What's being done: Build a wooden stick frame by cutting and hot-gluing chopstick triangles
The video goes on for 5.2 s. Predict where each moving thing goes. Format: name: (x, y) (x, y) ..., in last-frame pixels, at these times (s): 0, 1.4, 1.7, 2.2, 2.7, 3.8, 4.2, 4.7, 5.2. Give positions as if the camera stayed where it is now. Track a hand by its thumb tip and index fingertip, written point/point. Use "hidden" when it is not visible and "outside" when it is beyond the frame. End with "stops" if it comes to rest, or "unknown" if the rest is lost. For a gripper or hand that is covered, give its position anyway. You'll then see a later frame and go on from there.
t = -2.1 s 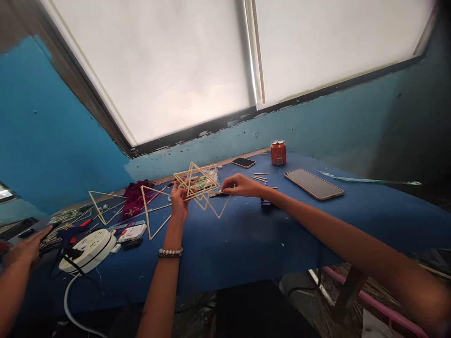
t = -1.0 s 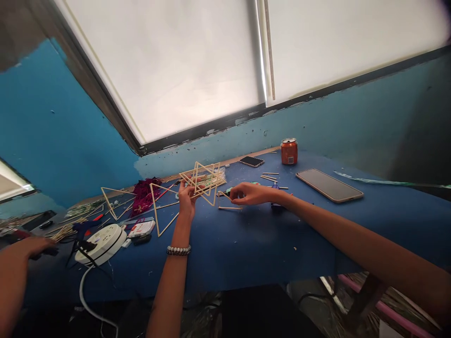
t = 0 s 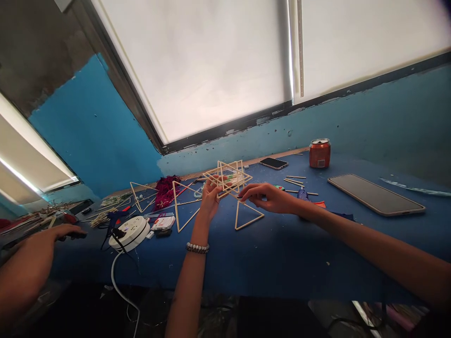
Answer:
wooden stick star frame: (228, 180) (228, 180) (228, 180) (227, 181) (226, 188) (237, 197) stops
left hand: (224, 186)/(218, 177) (223, 188)/(218, 178) (223, 188)/(218, 178) (224, 188)/(218, 178) (223, 196)/(218, 186) (226, 203)/(228, 201) (227, 204)/(227, 198) (235, 208)/(222, 193) (233, 206)/(224, 195)
right hand: (248, 201)/(240, 204) (256, 185)/(250, 189) (253, 190)/(248, 192) (252, 195)/(246, 197) (253, 189)/(248, 188) (250, 182)/(252, 191) (252, 182)/(253, 189) (252, 180)/(254, 187) (249, 186)/(253, 195)

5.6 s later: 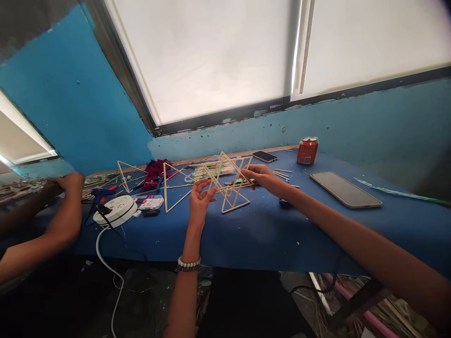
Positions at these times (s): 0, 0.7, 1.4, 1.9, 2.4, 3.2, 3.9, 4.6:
wooden stick star frame: (228, 178) (227, 178) (231, 176) (230, 179) (228, 177) (228, 172) (218, 177) (219, 174)
left hand: (217, 187)/(209, 181) (213, 185)/(212, 188) (190, 184)/(191, 185) (216, 185)/(215, 186) (210, 184)/(209, 187) (214, 184)/(217, 181) (213, 185)/(212, 187) (216, 186)/(214, 188)
right hand: (240, 171)/(242, 180) (241, 172)/(243, 180) (242, 169)/(245, 177) (241, 172)/(242, 179) (241, 170)/(244, 179) (244, 164)/(243, 174) (243, 175)/(235, 178) (239, 181)/(238, 185)

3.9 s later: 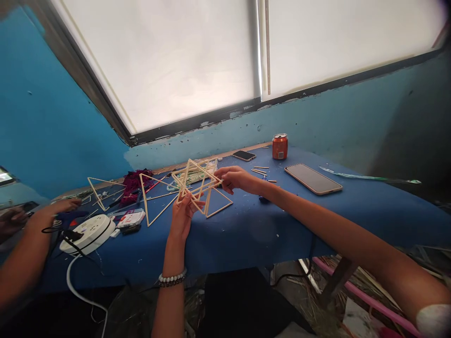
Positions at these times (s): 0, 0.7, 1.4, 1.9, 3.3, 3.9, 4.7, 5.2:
wooden stick star frame: (196, 184) (196, 181) (190, 182) (203, 184) (186, 181) (189, 180) (186, 185) (185, 187)
small wooden stick triangle: (216, 203) (216, 203) (216, 203) (216, 203) (216, 203) (216, 203) (226, 218) (224, 210)
left hand: (191, 193)/(192, 194) (195, 194)/(194, 195) (193, 193)/(189, 193) (198, 199)/(198, 194) (192, 193)/(189, 191) (198, 195)/(193, 193) (181, 190)/(184, 189) (186, 193)/(185, 191)
right hand: (219, 179)/(214, 182) (216, 186)/(217, 189) (226, 157)/(230, 165) (221, 167)/(220, 166) (215, 193)/(210, 196) (216, 204)/(218, 205) (235, 218)/(229, 215) (230, 215)/(232, 212)

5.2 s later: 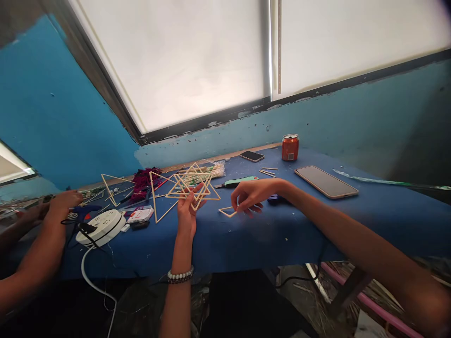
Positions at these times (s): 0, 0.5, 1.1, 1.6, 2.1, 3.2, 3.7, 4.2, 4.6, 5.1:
wooden stick star frame: (193, 186) (199, 188) (202, 199) (204, 198) (207, 201) (210, 203) stops
small wooden stick triangle: (231, 210) (213, 200) (212, 206) (213, 205) (216, 206) stops
left hand: (195, 191)/(193, 190) (204, 195)/(204, 193) (204, 193)/(205, 199) (207, 195)/(207, 199) (214, 201)/(210, 202) (209, 200)/(208, 203) stops
right hand: (238, 215)/(239, 213) (222, 189)/(221, 189) (230, 195)/(217, 201) (223, 187)/(222, 184) (222, 184)/(220, 183) (220, 186)/(222, 181) (220, 183)/(225, 183) (219, 185)/(226, 184) (219, 185)/(227, 183) (222, 176)/(226, 183)

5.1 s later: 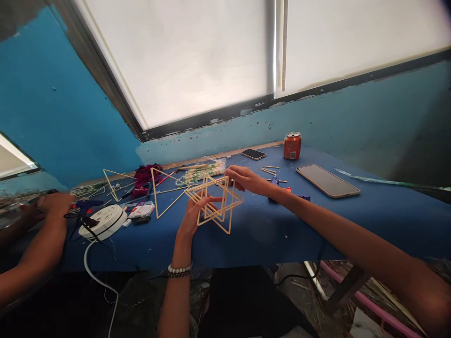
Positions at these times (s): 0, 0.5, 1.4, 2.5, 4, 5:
wooden stick star frame: (212, 200) (212, 201) (212, 202) (212, 200) (208, 194) (230, 157)
small wooden stick triangle: (216, 204) (216, 204) (215, 205) (216, 205) (214, 199) (242, 163)
left hand: (210, 197)/(210, 200) (211, 198)/(210, 200) (211, 198)/(210, 200) (212, 200)/(210, 201) (204, 194)/(201, 194) (228, 153)/(221, 160)
right hand: (224, 172)/(227, 180) (221, 187)/(224, 181) (222, 188)/(225, 182) (222, 187)/(224, 182) (224, 192)/(227, 195) (235, 154)/(238, 162)

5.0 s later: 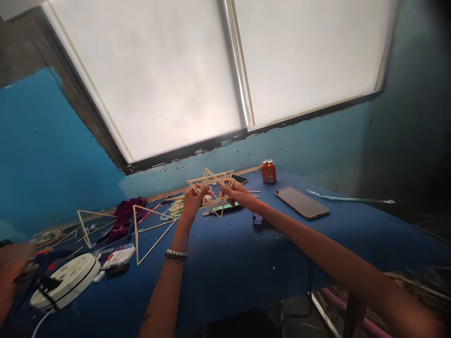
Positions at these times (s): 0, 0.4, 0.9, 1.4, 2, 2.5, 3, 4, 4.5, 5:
wooden stick star frame: (213, 188) (221, 176) (198, 196) (188, 206) (199, 206) (212, 192) (211, 193) (214, 186) (202, 188) (204, 224)
small wooden stick triangle: (224, 192) (233, 189) (226, 209) (232, 205) (235, 200) (236, 192) (235, 195) (239, 193) (239, 206) (234, 212)
left hand: (210, 185)/(205, 190) (205, 188)/(200, 183) (183, 185)/(198, 190) (178, 188)/(184, 202) (190, 185)/(197, 197) (188, 186)/(190, 183) (193, 188)/(190, 184) (204, 191)/(200, 185) (202, 192)/(200, 191) unknown
right hand: (217, 185)/(221, 192) (225, 179)/(224, 179) (221, 196)/(210, 192) (217, 192)/(216, 201) (215, 193)/(222, 200) (225, 183)/(230, 192) (224, 186)/(230, 194) (223, 179)/(230, 188) (217, 194)/(214, 192) (209, 212)/(203, 199)

